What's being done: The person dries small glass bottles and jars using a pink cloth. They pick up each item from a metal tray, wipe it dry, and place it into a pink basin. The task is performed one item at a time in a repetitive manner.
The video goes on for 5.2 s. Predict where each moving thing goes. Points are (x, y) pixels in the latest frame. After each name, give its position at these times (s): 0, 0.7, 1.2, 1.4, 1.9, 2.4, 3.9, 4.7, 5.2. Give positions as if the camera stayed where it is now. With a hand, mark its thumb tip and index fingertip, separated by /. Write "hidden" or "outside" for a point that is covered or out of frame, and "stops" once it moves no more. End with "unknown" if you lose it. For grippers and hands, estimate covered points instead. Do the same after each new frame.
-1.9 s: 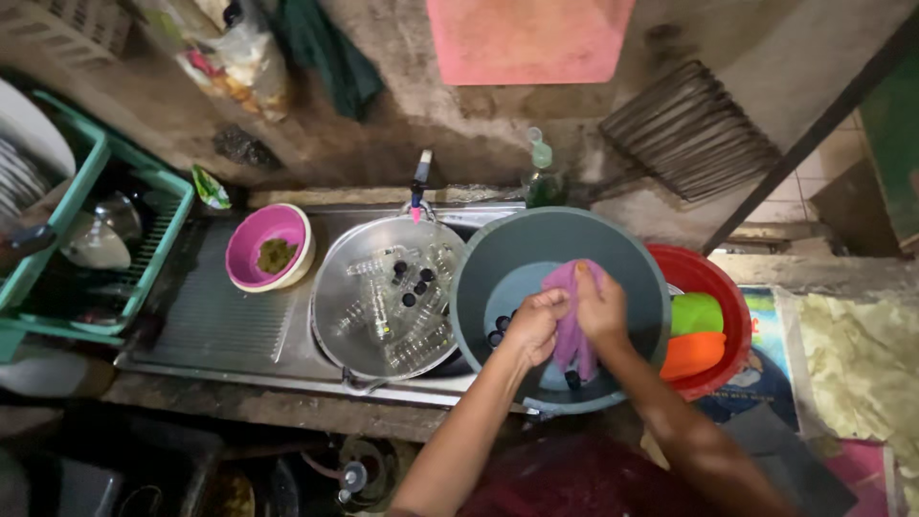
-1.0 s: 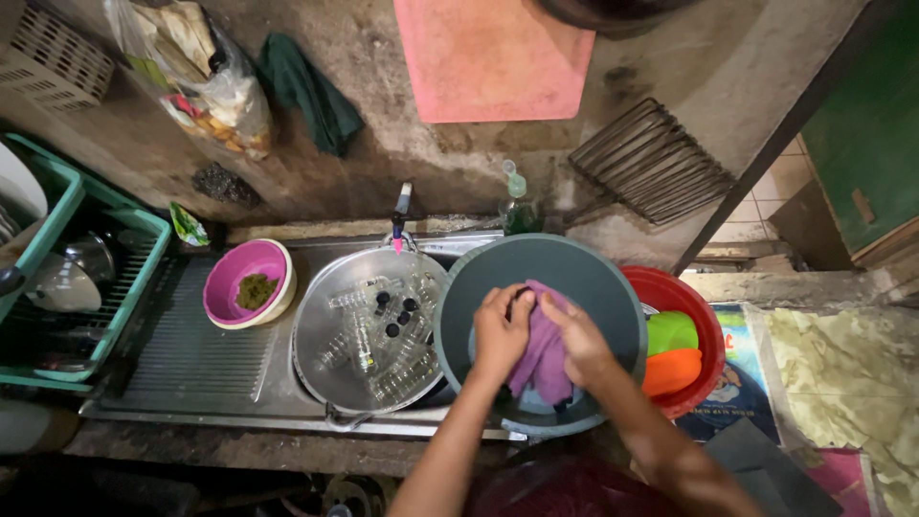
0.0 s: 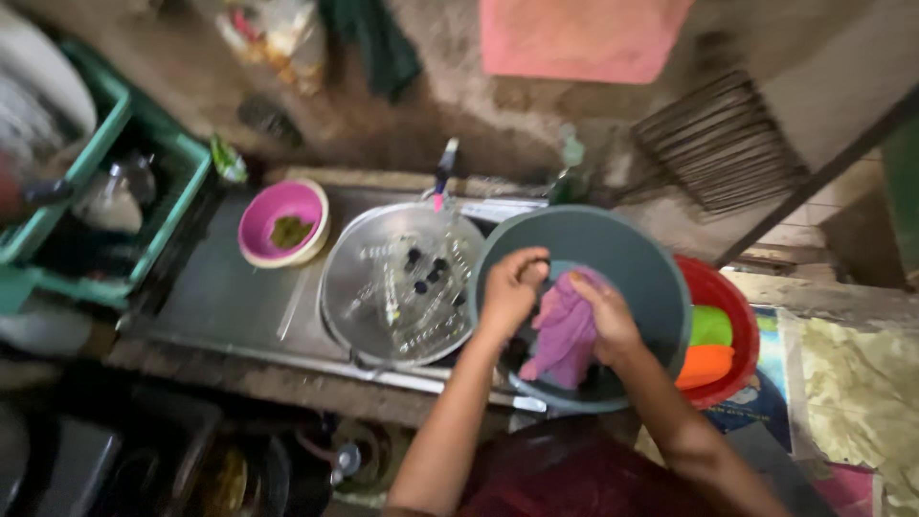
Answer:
pink and purple cloth: (566, 327) (583, 314) (603, 314) (608, 316) (574, 311) (583, 300) (562, 315) (606, 318) (618, 334)
black bottle cap: hidden hidden hidden hidden (555, 282) hidden (559, 257) (443, 278) hidden
left hand: (543, 270)/(545, 259) (465, 286)/(463, 277) (531, 373)/(536, 368) (529, 371)/(533, 367) (551, 289)/(547, 276) (583, 288)/(585, 272) (560, 261)/(569, 261) (452, 287)/(439, 275) (535, 356)/(533, 337)
right hand: (575, 280)/(561, 284) (593, 270)/(581, 266) (618, 273)/(607, 268) (622, 274)/(610, 272) (590, 277)/(585, 268) (598, 252)/(591, 246) (568, 287)/(564, 263) (630, 271)/(610, 269) (644, 288)/(624, 288)

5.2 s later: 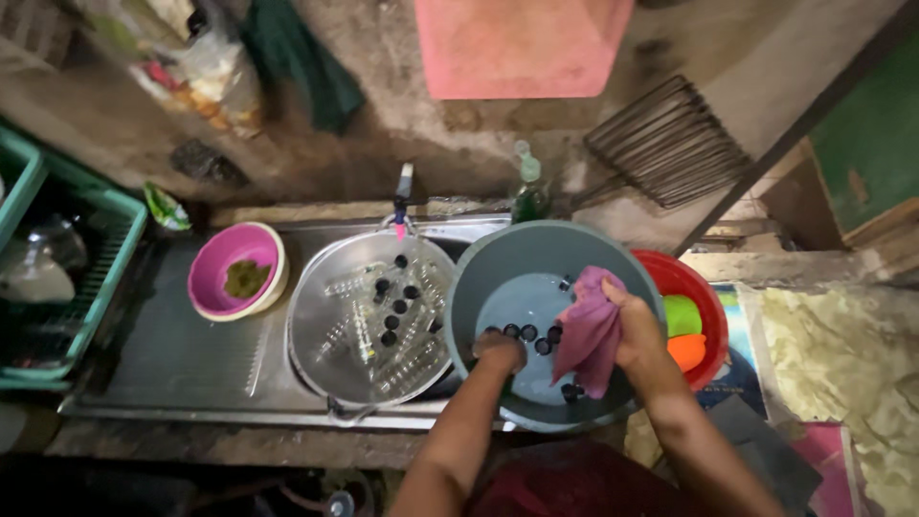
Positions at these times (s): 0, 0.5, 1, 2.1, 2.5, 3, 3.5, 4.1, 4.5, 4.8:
pink and purple cloth: (589, 327) (576, 311) (552, 313) (558, 322) (556, 309) (561, 337) (566, 313) (571, 318) (601, 324) (610, 325)
black bottle cap: (491, 335) (522, 296) hidden (557, 273) (518, 277) (480, 281) (450, 284) hidden hidden hidden
left hand: (513, 359)/(508, 340) (520, 302)/(514, 290) (552, 299)/(537, 256) (550, 288)/(544, 278) (529, 278)/(533, 279) (537, 282)/(540, 275) (434, 281)/(447, 279) (459, 292)/(456, 286) (508, 360)/(508, 353) (513, 326)/(508, 322)
right hand: (607, 280)/(588, 282) (600, 270)/(586, 265) (559, 267)/(545, 273) (558, 276)/(553, 268) (539, 297)/(543, 287) (544, 304)/(539, 284) (567, 272)/(554, 269) (573, 274)/(560, 276) (613, 281)/(604, 276) (624, 277)/(611, 270)

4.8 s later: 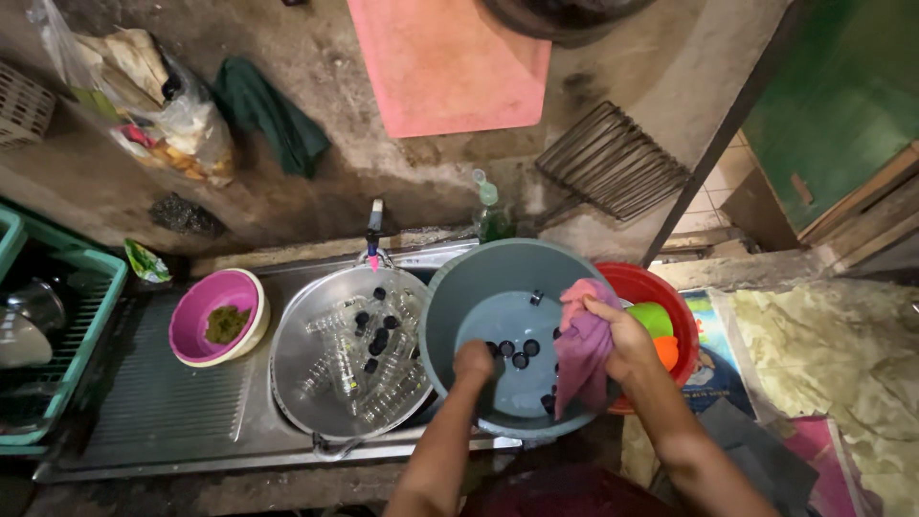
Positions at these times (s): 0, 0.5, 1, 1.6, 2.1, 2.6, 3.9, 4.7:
pink and purple cloth: (582, 345) (515, 307) (535, 335) (526, 349) (509, 339) (503, 346) (529, 345) (574, 345)
black bottle cap: hidden hidden (518, 306) (495, 308) hidden hidden (353, 388) (359, 374)
black bottle cap: hidden hidden hidden hidden hidden hidden (480, 366) (505, 357)
left hand: (496, 358)/(491, 355) (521, 322)/(511, 299) (527, 330)/(519, 301) (508, 309)/(499, 300) (490, 296)/(500, 311) (487, 295)/(495, 305) (373, 360)/(371, 363) (506, 370)/(506, 363)
right hand: (587, 297)/(575, 292) (518, 301)/(514, 303) (549, 281)/(531, 284) (527, 304)/(513, 297) (508, 340)/(507, 316) (505, 337)/(500, 310) (522, 305)/(516, 295) (575, 308)/(571, 292)

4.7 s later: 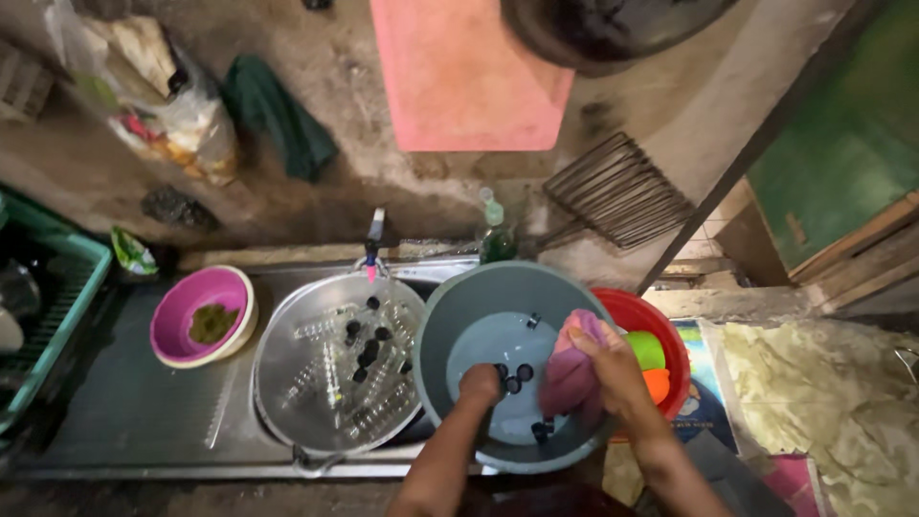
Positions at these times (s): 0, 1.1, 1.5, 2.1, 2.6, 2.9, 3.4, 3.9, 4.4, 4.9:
pink and purple cloth: (572, 368) (560, 366) (554, 358) (536, 331) (546, 310) (541, 314) (550, 333) (528, 311) (536, 300) (541, 318)
black bottle cap: (498, 372) (552, 314) (532, 309) hidden hidden hidden (528, 340) (373, 357) (365, 373) (365, 373)
left hand: (496, 385)/(496, 378) (541, 320)/(540, 314) (535, 319)/(532, 308) (513, 297)/(523, 307) (510, 298)/(514, 298) (532, 327)/(532, 320) (514, 334)/(515, 337) (376, 353)/(373, 350) (495, 310)/(500, 309) (533, 312)/(525, 285)
right hand: (577, 331)/(574, 315) (565, 292)/(553, 298) (548, 313)/(536, 309) (534, 346)/(531, 320) (567, 304)/(550, 275) (536, 303)/(535, 293) (556, 281)/(548, 277) (540, 288)/(537, 273) (575, 292)/(554, 268) (559, 316)/(570, 275)

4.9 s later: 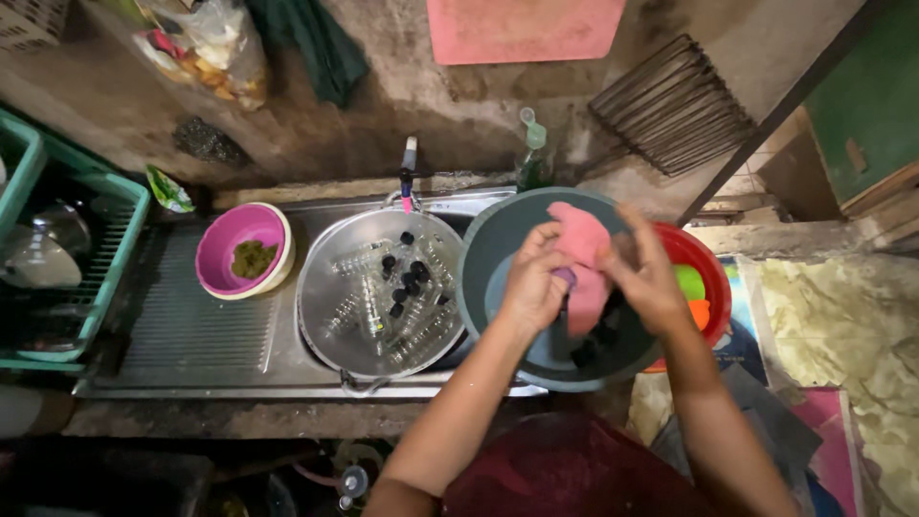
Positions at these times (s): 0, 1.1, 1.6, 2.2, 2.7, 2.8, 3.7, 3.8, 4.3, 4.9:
pink and purple cloth: (580, 261) (624, 289) (578, 283) (583, 275) (537, 294) (522, 288) (519, 273) (524, 271) (529, 279) (573, 272)
black bottle cap: hidden hidden hidden (566, 292) (490, 334) (475, 333) hidden hidden hidden (405, 305)
left hand: (572, 255)/(565, 225) (544, 328)/(543, 330) (563, 296)/(570, 287) (564, 280)/(568, 274) (525, 291)/(519, 274) (512, 286)/(515, 278) (501, 274)/(494, 265) (506, 278)/(497, 269) (505, 280)/(504, 262) (430, 289)/(412, 284)
right hand: (601, 260)/(615, 216) (639, 282)/(628, 261) (579, 296)/(573, 285) (582, 260)/(569, 236) (532, 292)/(520, 249) (515, 302)/(509, 250) (533, 288)/(531, 249) (530, 288)/(522, 257) (519, 271)/(514, 235) (573, 251)/(575, 218)

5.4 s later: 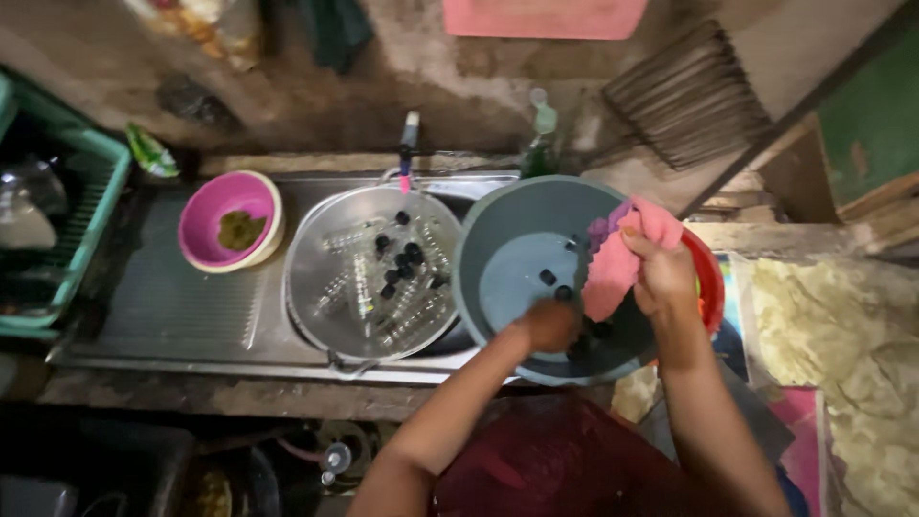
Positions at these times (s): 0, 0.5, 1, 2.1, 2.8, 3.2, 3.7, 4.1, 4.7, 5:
pink and purple cloth: (622, 256) (647, 263) (617, 266) (569, 260) (566, 242) (553, 260) (564, 264) (564, 260) (617, 260) (641, 262)
black bottle cap: hidden hidden (545, 289) hidden (556, 243) (551, 244) (545, 244) (411, 261) hidden hidden
left hand: (570, 338)/(566, 335) (548, 354)/(551, 350) (538, 288)/(544, 286) (537, 233)/(536, 227) (552, 242)/(556, 241) (550, 253)/(556, 251) (524, 243)/(528, 248) (407, 259)/(411, 258) (547, 287)/(547, 287) (577, 340)/(573, 337)
right hand: (625, 234)/(632, 204) (649, 245)/(653, 212) (631, 228)/(612, 215) (581, 236)/(575, 246) (575, 214)/(560, 210) (563, 215)/(549, 221) (563, 212)/(553, 215) (573, 205)/(560, 204) (647, 206)/(639, 202) (673, 212)/(660, 207)

